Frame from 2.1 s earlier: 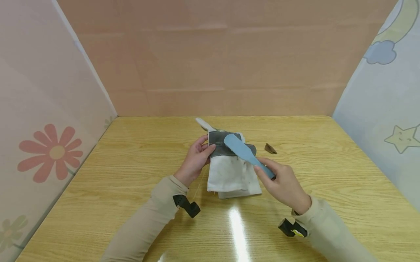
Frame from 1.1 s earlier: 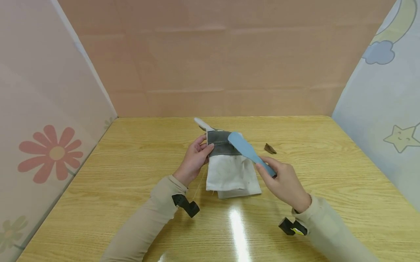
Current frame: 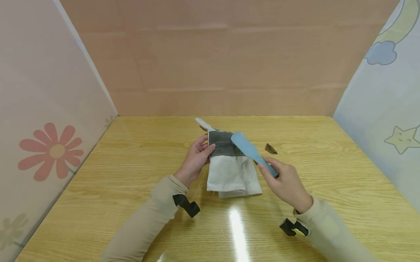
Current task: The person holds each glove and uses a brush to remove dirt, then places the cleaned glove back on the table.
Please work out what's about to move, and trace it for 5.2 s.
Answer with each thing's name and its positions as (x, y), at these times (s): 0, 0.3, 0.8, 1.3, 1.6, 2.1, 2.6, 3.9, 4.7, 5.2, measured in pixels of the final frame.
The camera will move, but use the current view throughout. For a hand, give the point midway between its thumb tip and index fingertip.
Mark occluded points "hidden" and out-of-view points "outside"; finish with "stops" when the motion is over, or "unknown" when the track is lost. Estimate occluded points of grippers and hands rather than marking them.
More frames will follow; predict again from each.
right hand: (263, 163) (262, 163) (263, 164) (268, 163) (264, 164) (265, 165) (267, 164) (270, 167) (267, 167) (265, 165)

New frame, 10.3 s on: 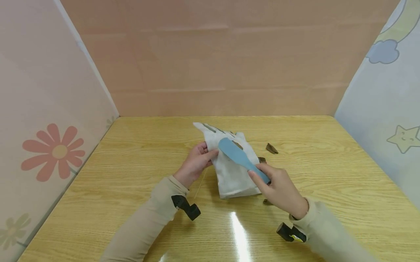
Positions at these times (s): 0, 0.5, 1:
flat brown dirt patch: (237, 146) (227, 151) hidden

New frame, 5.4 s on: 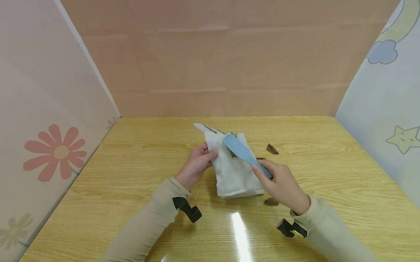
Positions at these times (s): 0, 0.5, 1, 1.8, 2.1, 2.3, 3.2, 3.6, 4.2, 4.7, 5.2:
light blue brush: (246, 154) (253, 156) (252, 153) (250, 156) (253, 156) (253, 156) (254, 157) (254, 154) (252, 155) (252, 153) (255, 157)

